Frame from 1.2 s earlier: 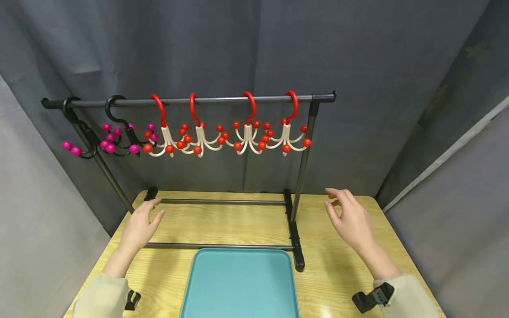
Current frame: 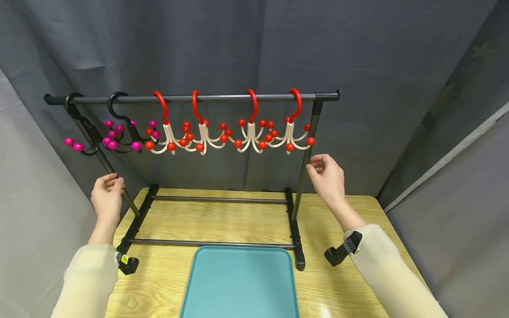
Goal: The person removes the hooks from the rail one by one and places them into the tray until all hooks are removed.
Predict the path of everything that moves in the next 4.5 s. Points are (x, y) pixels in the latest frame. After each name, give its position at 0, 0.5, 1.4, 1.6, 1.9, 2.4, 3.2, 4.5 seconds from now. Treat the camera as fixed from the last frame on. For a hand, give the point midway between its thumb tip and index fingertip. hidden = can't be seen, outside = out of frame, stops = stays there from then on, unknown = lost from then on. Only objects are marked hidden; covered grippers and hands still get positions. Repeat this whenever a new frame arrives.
black hook with pink balls: (89, 130) (89, 130) (90, 131) (90, 130) (87, 127) (80, 118) (72, 117) (144, 174)
left hand: (131, 175) (100, 150) (83, 106) (84, 107) (81, 106) (65, 96) (46, 92) (128, 155)

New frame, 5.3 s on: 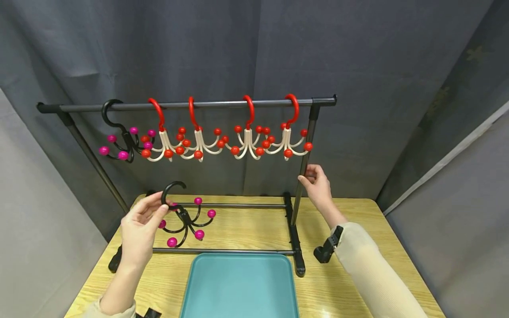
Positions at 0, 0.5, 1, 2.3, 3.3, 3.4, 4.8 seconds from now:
black hook with pink balls: (183, 216) (214, 237) (232, 245) (273, 269) stops
left hand: (176, 199) (211, 221) (232, 231) (276, 257) (278, 259) (278, 259) (207, 225)

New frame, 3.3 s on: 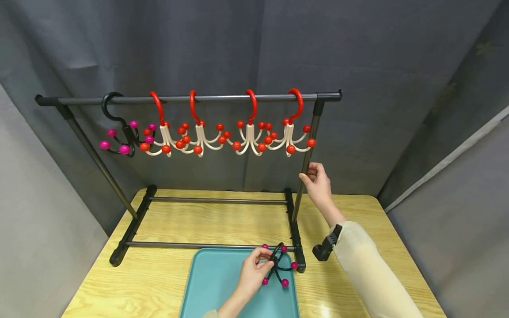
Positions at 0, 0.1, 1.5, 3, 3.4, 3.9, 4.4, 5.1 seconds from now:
left hand: (280, 256) (279, 256) (209, 222) (143, 153) (126, 128) (119, 111) (115, 106) (109, 101)

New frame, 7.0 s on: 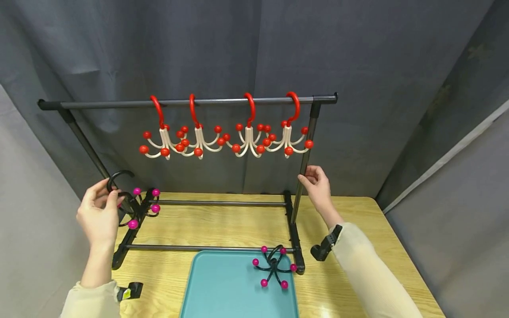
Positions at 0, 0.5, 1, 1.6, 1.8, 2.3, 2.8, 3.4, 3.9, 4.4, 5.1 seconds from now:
black hook with pink balls: (134, 203) (153, 218) (182, 229) (212, 243) (221, 247) (236, 255) (248, 263) (251, 266) stops
left hand: (124, 183) (150, 199) (182, 209) (216, 223) (226, 228) (241, 238) (251, 247) (254, 253) (246, 235) (212, 190) (177, 132)

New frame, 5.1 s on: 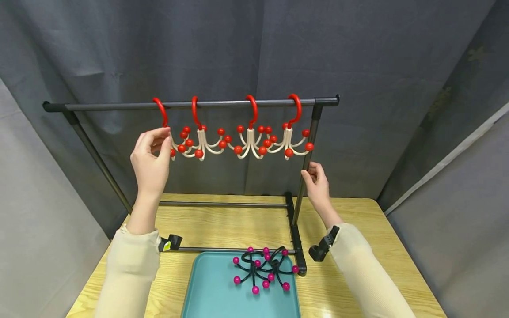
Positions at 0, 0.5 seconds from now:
left hand: (179, 133) (174, 113)

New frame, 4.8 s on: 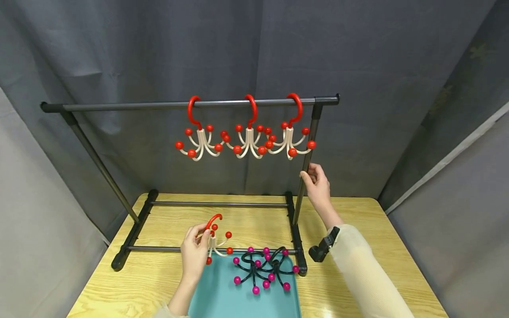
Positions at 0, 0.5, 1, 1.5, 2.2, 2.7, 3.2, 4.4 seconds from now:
red and white hook: (212, 241) (223, 255) (228, 262) (231, 267) stops
left hand: (218, 225) (228, 239) (232, 248) (233, 255) (221, 218) (207, 179) (206, 147) (203, 114)

